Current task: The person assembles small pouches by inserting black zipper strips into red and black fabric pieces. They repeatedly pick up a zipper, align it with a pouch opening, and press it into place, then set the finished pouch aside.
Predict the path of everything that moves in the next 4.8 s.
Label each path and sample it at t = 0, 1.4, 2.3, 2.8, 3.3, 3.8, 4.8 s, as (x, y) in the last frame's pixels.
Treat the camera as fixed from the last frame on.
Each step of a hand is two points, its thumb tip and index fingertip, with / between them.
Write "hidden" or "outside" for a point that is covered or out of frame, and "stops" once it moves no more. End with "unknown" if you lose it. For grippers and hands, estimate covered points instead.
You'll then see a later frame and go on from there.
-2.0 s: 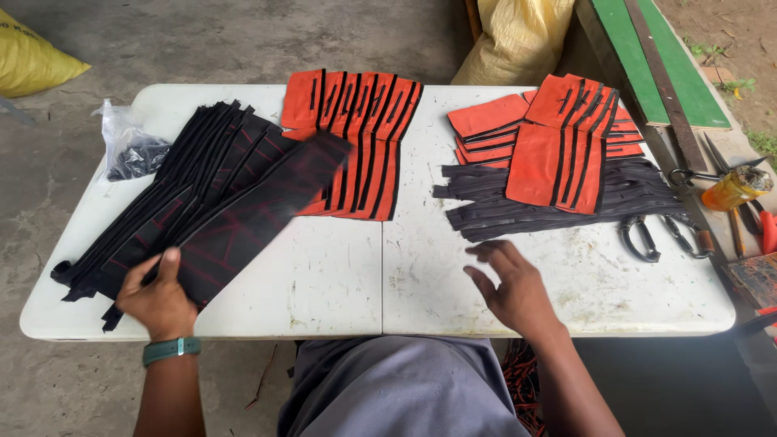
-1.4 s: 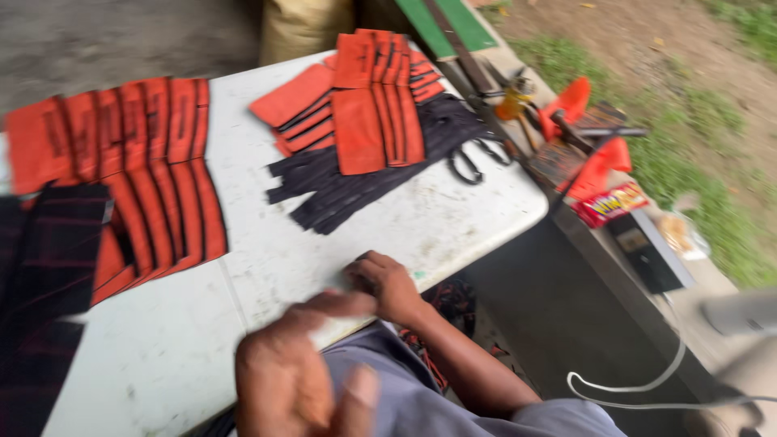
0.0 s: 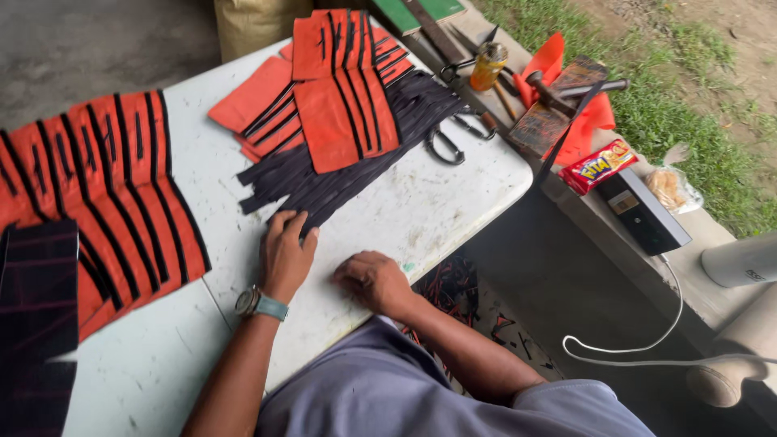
black zipper strip: (364, 182) (403, 181) (339, 252) (332, 283) (333, 271) (336, 273) (329, 275)
left hand: (318, 230)/(306, 212) (288, 247)/(282, 224) (235, 385)/(253, 356) (279, 304)/(265, 265) (335, 240)/(334, 227) (333, 247)/(327, 229) (326, 257)/(321, 233)
right hand: (342, 283)/(338, 278) (416, 214)/(414, 206) (395, 173)/(409, 156) (345, 234)/(383, 153) (353, 231)/(346, 202) (344, 236)/(334, 236) (337, 244)/(328, 235)

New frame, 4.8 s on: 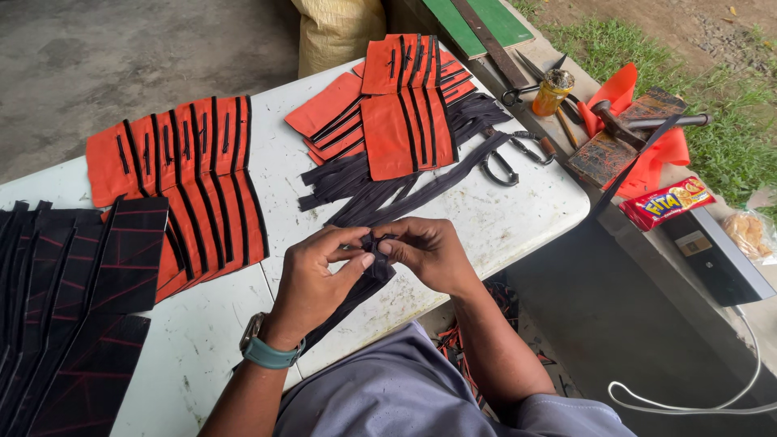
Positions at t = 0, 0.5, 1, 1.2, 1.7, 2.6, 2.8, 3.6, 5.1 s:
black zipper strip: (370, 273) (369, 280) (354, 287) (346, 297) (337, 275) (339, 275) (332, 274) (317, 278) outside
left hand: (370, 254)/(369, 232) (362, 253)/(359, 247) (342, 271)/(342, 262) (341, 282)/(336, 275) (347, 305)/(346, 293) (347, 304)/(343, 295) (346, 301)/(342, 295) (344, 297)/(339, 291) outside
right hand: (381, 245)/(374, 236) (380, 254)/(378, 250) (369, 274)/(364, 260) (360, 281)/(359, 276) (357, 298)/(356, 294) (353, 308)/(360, 301) (355, 282)/(357, 228) (330, 284)/(330, 179) (730, 29)/(714, 44)

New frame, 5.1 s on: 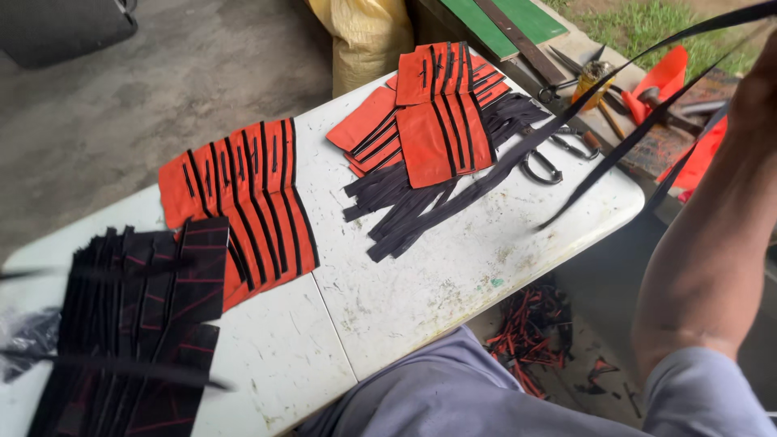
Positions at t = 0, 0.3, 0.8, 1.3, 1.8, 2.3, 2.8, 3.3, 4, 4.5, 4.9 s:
black zipper strip: (85, 362) (112, 276) (194, 14) (367, 305) (359, 301) (377, 286) (374, 287) (272, 330) (340, 333) (390, 335) (382, 329)
black zipper strip: (643, 131) (694, 45) (395, 37) (453, 275) (425, 268) stops
left hand: (27, 276)/(17, 276) (14, 201)/outside outside (325, 320)/(327, 315) (312, 321)/(311, 317) (316, 298)/(308, 287) (362, 290)/(365, 285) (161, 279)/(172, 271) (362, 352)/(368, 351) (395, 339)/(400, 338) (388, 334)/(395, 340)
right hand: outside outside outside (502, 242)/(502, 236) (452, 232)/(440, 221) (456, 226)/(441, 219) (405, 292)/(396, 252) (436, 271)/(422, 257) (433, 263)/(440, 259) (439, 260)/(435, 256) (429, 271)/(431, 266)

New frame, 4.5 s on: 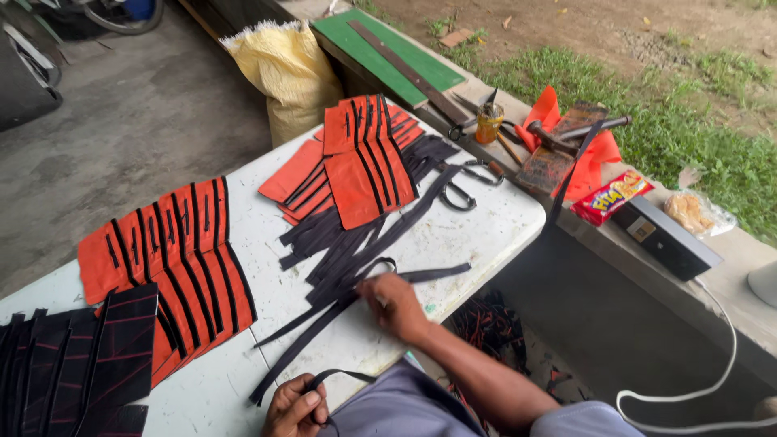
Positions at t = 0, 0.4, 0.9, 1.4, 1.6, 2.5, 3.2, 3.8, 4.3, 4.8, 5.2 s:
black zipper strip: (325, 375) (315, 370) (314, 358) (319, 356) (325, 357) (327, 364) (303, 358) (309, 373) (307, 369) (317, 372) (316, 371)
left hand: (330, 378)/(335, 377) (320, 374)/(329, 379) (318, 336)/(334, 343) (320, 344)/(337, 349) (327, 347)/(344, 353) (335, 351)/(347, 347) (310, 356)/(320, 360) (317, 355)/(341, 360) (315, 352)/(339, 350) (334, 360)/(348, 362) (333, 358)/(345, 360)
right hand: (366, 293)/(361, 289) (359, 305)/(360, 299) (320, 363)/(311, 341) (326, 364)/(321, 345) (332, 363)/(326, 347) (343, 365)/(344, 348) (443, 322)/(431, 329) (322, 383)/(300, 341) (320, 377)/(304, 339) (336, 373)/(326, 357) (341, 367)/(336, 349)

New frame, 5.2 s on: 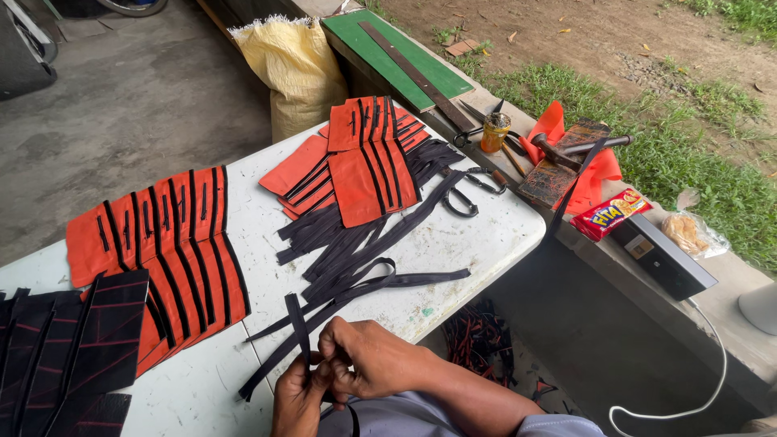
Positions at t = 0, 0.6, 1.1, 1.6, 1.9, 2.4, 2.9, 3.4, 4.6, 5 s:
black zipper strip: (308, 370) (278, 384) (289, 375) (295, 371) (298, 381) (274, 376) (275, 373) (282, 373) (285, 357) (226, 333)
orange and black fabric pouch panel: (350, 164) (350, 164) (350, 164) (350, 164) (350, 164) (350, 164) (350, 164) (351, 159) (347, 164) (327, 172)
left hand: (326, 358)/(337, 361) (278, 353)/(285, 350) (296, 356)/(303, 381) (296, 349)/(323, 372) (300, 350)/(321, 369) (258, 376)/(264, 347) (267, 360)/(291, 362) (280, 361)/(294, 362) (279, 359)/(289, 355) (228, 344)/(235, 334)
right hand: (335, 367)/(333, 348) (341, 384)/(338, 356) (334, 367)/(324, 366) (300, 385)/(281, 349) (299, 382)/(285, 354) (358, 251)/(356, 241) (360, 218)/(382, 182) (365, 205)/(383, 168) (347, 172)/(349, 167) (349, 211)/(354, 197)

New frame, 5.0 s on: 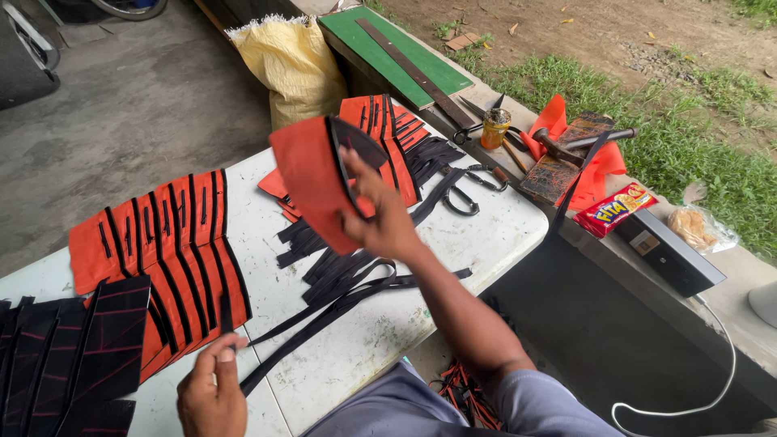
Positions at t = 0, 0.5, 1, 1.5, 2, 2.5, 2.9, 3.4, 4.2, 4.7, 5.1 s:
black zipper strip: (227, 340) (232, 346) (236, 352) (187, 346) (208, 330) (301, 273) (304, 279) (315, 299) (309, 325) (304, 366) (301, 316)
orange and black fabric pouch panel: (318, 180) (286, 334) (329, 350) (364, 329) (359, 332) (353, 339) (337, 339) (338, 342) (336, 347) (333, 346) (338, 334)
left hand: (229, 351)/(235, 341) (243, 343)/(240, 333) (278, 370)/(276, 348) (208, 341)/(208, 326) (211, 335)/(209, 327) (289, 259)/(290, 248) (301, 257)/(305, 244) (308, 279)/(306, 242) (313, 265)/(314, 263) (306, 255)/(308, 265) (299, 251)/(298, 242)
right hand: (346, 215)/(351, 201) (308, 388)/(290, 356) (393, 343)/(377, 333) (406, 303)/(393, 272) (408, 289)/(389, 258) (367, 302)/(351, 283) (362, 301)/(352, 282) (363, 295)/(356, 269) (357, 300)/(352, 272) (360, 349)/(331, 295) (355, 327)/(336, 286)

